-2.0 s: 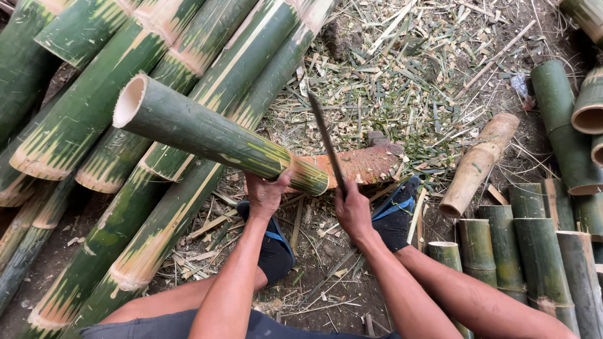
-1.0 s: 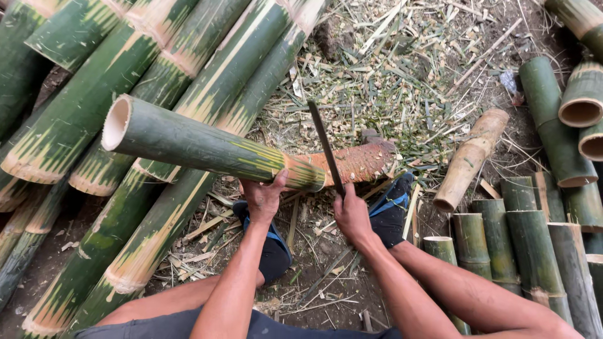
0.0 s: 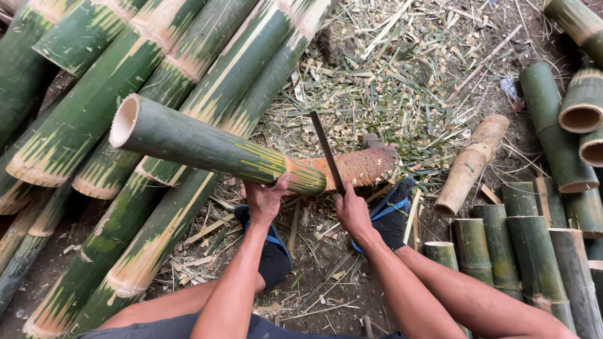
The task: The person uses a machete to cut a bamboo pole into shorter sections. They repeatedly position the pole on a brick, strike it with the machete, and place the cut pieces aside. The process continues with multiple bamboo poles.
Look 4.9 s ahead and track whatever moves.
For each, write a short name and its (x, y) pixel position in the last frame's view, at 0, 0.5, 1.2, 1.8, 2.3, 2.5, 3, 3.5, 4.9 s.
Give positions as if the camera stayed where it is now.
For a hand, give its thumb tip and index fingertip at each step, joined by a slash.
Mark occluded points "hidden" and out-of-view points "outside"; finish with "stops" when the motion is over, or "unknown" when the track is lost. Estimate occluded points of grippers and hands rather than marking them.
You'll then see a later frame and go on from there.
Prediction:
machete: (328, 154) (326, 164) (329, 169) (321, 154) (326, 156) (331, 135) (326, 140) (331, 174) (331, 136)
left hand: (289, 178)/(269, 161) (287, 183)/(272, 162) (288, 168)/(245, 149) (299, 173)/(271, 153) (288, 176)/(260, 159) (286, 178)/(259, 161) (292, 183)/(269, 155) (287, 175)/(250, 154) (292, 180)/(268, 160)
right hand: (340, 194)/(344, 185) (338, 199)/(341, 184) (336, 206)/(344, 204) (334, 191)/(339, 188) (337, 193)/(340, 187) (339, 187)/(343, 187) (335, 188)/(339, 189) (335, 211)/(342, 208) (342, 190)/(345, 189)

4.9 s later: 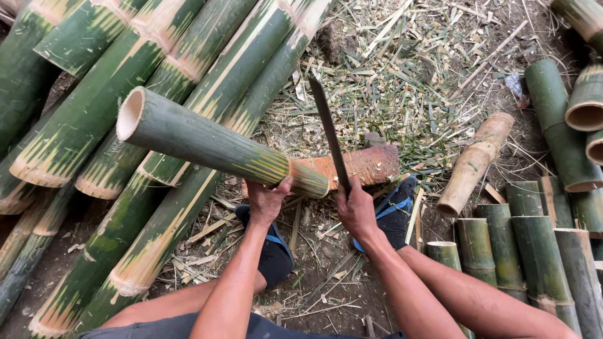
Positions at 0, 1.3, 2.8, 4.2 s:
machete: (332, 137) (340, 139) (326, 140) (324, 160)
left hand: (291, 180)/(268, 161) (286, 173)/(254, 156) (289, 180)/(275, 163) (289, 174)/(270, 159)

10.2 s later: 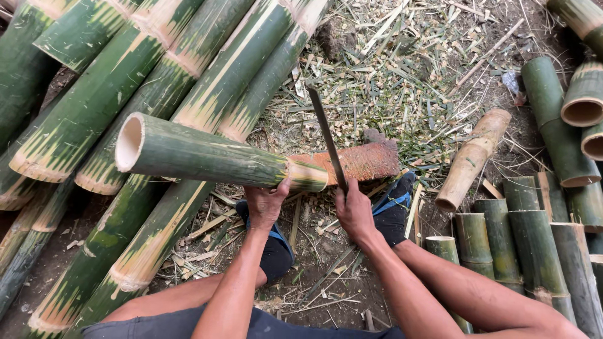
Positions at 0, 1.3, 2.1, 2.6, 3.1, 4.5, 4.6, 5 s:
green bamboo section: (217, 158) (221, 157) (220, 158) (217, 164) (327, 188) (287, 171) (281, 164) (284, 162)
machete: (329, 141) (334, 133) (330, 158) (326, 166) (324, 155) (336, 183) stops
left hand: (289, 181)/(271, 165) (295, 178)/(270, 164) (288, 182)/(274, 165) (280, 177)/(268, 164) (296, 178)/(315, 181) (332, 200)/(282, 166) (326, 193)/(285, 164) (325, 190)/(280, 164)
right hand: (341, 192)/(345, 191) (342, 187)/(348, 186) (341, 192)/(346, 186) (338, 203)/(345, 199) (332, 215)/(345, 197) (331, 217)/(347, 198) (332, 216)/(348, 197) (335, 215)/(344, 210)

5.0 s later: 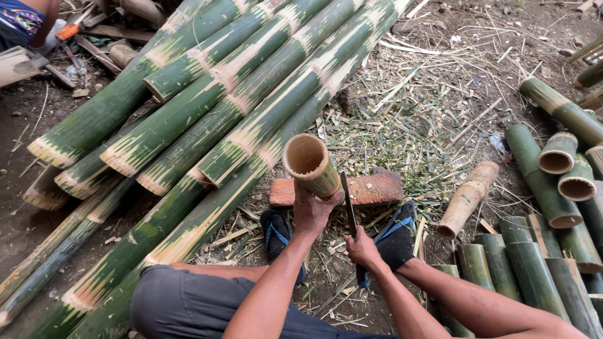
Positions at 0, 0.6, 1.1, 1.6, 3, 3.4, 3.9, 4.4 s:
green bamboo section: (312, 168) (290, 176) (287, 176) (282, 154) (257, 149) (256, 146) (252, 151) (257, 150)
machete: (350, 207) (348, 203) (347, 200) (351, 203) (340, 176) (335, 179) (333, 178) (336, 186)
left hand: (343, 193)/(308, 170) (325, 191)/(296, 176) (323, 191)/(290, 175) (322, 172)/(289, 162) (307, 173)/(294, 163) (306, 173)/(296, 165) (304, 180)/(296, 173) (309, 184)/(303, 176)
right hand: (346, 237)/(354, 234) (341, 233)/(352, 223) (342, 232)/(352, 224) (351, 239)/(356, 237) (349, 207)/(355, 205) (350, 213)/(352, 209) (347, 208)/(351, 206) (349, 218)/(353, 211)

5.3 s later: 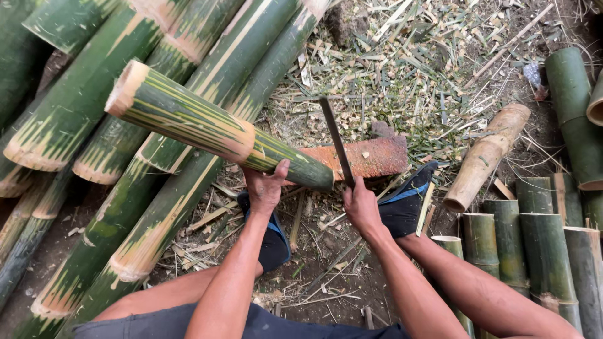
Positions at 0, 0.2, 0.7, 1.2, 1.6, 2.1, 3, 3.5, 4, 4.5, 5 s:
machete: (337, 143) (341, 130) (333, 159) (337, 135) (337, 130) (344, 128) (336, 155) (331, 151) (328, 154) (333, 154) (344, 133)
left hand: (287, 165)/(264, 147) (285, 162)/(259, 144) (284, 164)/(261, 141) (286, 157)/(255, 141) (286, 155)/(252, 139) (292, 158)/(268, 141) (286, 161)/(258, 139) (286, 164)/(267, 144) (286, 168)/(277, 148) (286, 167)/(263, 142) (295, 164)/(266, 144)
right hand: (347, 186)/(352, 183) (348, 184)/(352, 181) (341, 199)/(348, 195) (344, 181)/(348, 178) (342, 182)/(348, 180) (346, 180)/(355, 178) (344, 195)/(351, 192) (341, 186)/(347, 177) (344, 191)/(348, 172) (340, 192)/(346, 188) (351, 189)/(358, 184)

